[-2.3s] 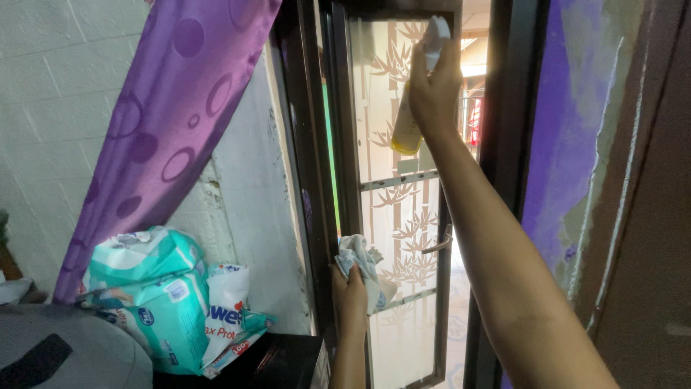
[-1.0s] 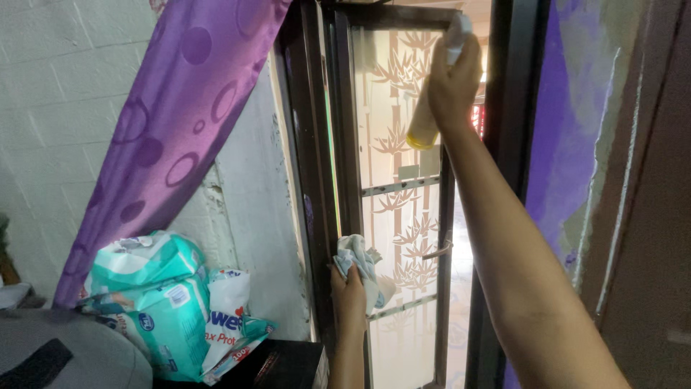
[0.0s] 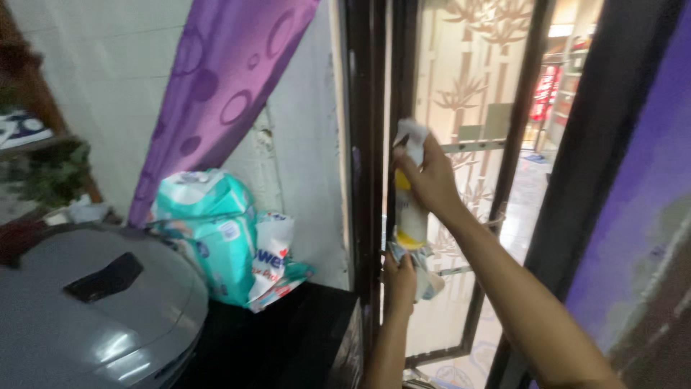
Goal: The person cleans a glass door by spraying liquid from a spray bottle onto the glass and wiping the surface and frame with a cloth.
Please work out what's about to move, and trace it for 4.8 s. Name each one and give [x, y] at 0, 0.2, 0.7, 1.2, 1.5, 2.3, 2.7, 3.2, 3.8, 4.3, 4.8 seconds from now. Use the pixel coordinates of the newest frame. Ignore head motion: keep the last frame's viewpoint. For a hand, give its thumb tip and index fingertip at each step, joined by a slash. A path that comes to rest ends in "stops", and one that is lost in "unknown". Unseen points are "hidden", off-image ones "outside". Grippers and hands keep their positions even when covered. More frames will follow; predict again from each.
spray bottle with yellow liquid: [409, 194] [353, 248] [325, 276] [330, 275] [332, 267] [332, 267] hidden hidden hidden hidden hidden
light grey cleaning cloth: [419, 272] [408, 282] [388, 276] [391, 269] [408, 255] [449, 161] [474, 70] [507, 14] outside outside outside
left hand: [405, 252]/[397, 245] [401, 271]/[395, 265] [388, 280]/[384, 277] [399, 279]/[388, 266] [402, 253]/[395, 248] [435, 180]/[426, 170] [427, 151]/[421, 133] [426, 110]/[419, 89] [427, 118]/[424, 99] [424, 125]/[420, 104] [425, 126]/[421, 106]
right hand: [400, 152]/[406, 127] [336, 216]/[340, 198] [312, 251]/[316, 230] [321, 260]/[329, 227] [410, 258]/[406, 232] [428, 185]/[432, 164] [452, 81]/[462, 59] [475, 12]/outside [437, 9]/outside outside outside

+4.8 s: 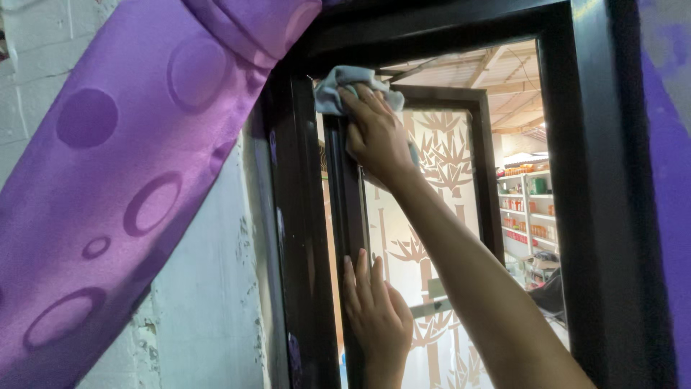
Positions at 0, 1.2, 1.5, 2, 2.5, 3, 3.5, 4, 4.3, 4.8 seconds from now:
light grey cleaning cloth: [356, 97] [421, 116] [484, 122] [397, 152] [467, 78] [413, 114] [469, 211] [479, 334] [460, 345] [508, 288]
bamboo-patterned glass door: [426, 319] [426, 319] [426, 319] [426, 319] [426, 319] [426, 319] [426, 319] [437, 343] [436, 345] [452, 370]
left hand: [385, 284]/[375, 257] [395, 304]/[388, 281] [398, 306]/[390, 282] [398, 305]/[389, 285] [393, 312]/[383, 288] [392, 309]/[384, 288] [424, 335]/[417, 312] outside outside outside
right hand: [353, 122]/[340, 92] [403, 113]/[407, 100] [470, 116]/[480, 102] [393, 160]/[393, 138] [455, 65]/[450, 58] [404, 105]/[401, 98] [462, 216]/[474, 195] [482, 339]/[489, 323] [458, 355]/[464, 331] [493, 300]/[499, 278]

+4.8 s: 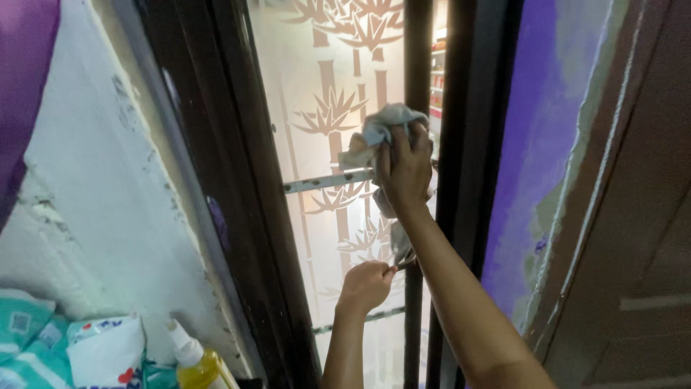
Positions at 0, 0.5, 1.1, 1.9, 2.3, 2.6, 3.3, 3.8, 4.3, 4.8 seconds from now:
light grey cleaning cloth: [391, 140] [352, 153] [389, 163] [334, 190] [337, 182] [381, 117] [296, 117] [263, 57] outside outside
bamboo-patterned glass door: [348, 211] [347, 215] [349, 211] [352, 213] [349, 209] [350, 208] [345, 206] [345, 202] [340, 191] [340, 191]
left hand: [393, 266]/[388, 278] [395, 270]/[389, 286] [395, 271]/[391, 279] [393, 268]/[389, 276] [393, 269]/[389, 284] [395, 270]/[388, 288] [393, 269]/[381, 291] [388, 272]/[379, 282] [310, 187]/[309, 182] [291, 183]/[281, 166]
right hand: [379, 152]/[385, 133] [336, 181]/[329, 155] [371, 179]/[377, 157] [324, 205]/[321, 181] [328, 192]/[332, 167] [356, 131]/[369, 104] [292, 142]/[294, 105] [255, 79]/[243, 32] outside outside

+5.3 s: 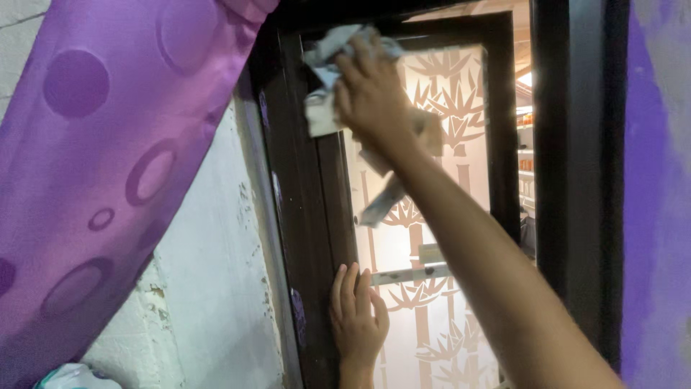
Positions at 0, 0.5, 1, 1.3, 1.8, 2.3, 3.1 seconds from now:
light grey cleaning cloth: [351, 86] [382, 94] [409, 148] [382, 250] [388, 320] outside outside
bamboo-patterned glass door: [423, 294] [423, 294] [423, 294] [423, 294] [423, 294] [433, 314] [431, 310]
left hand: [370, 290]/[364, 271] [371, 288]/[364, 268] [369, 293]/[364, 272] [375, 303]/[359, 280] [379, 336]/[369, 314] outside outside
right hand: [341, 83]/[343, 56] [362, 89]/[376, 55] [387, 153]/[399, 121] [376, 263]/[378, 236] [369, 343]/[377, 316] outside outside

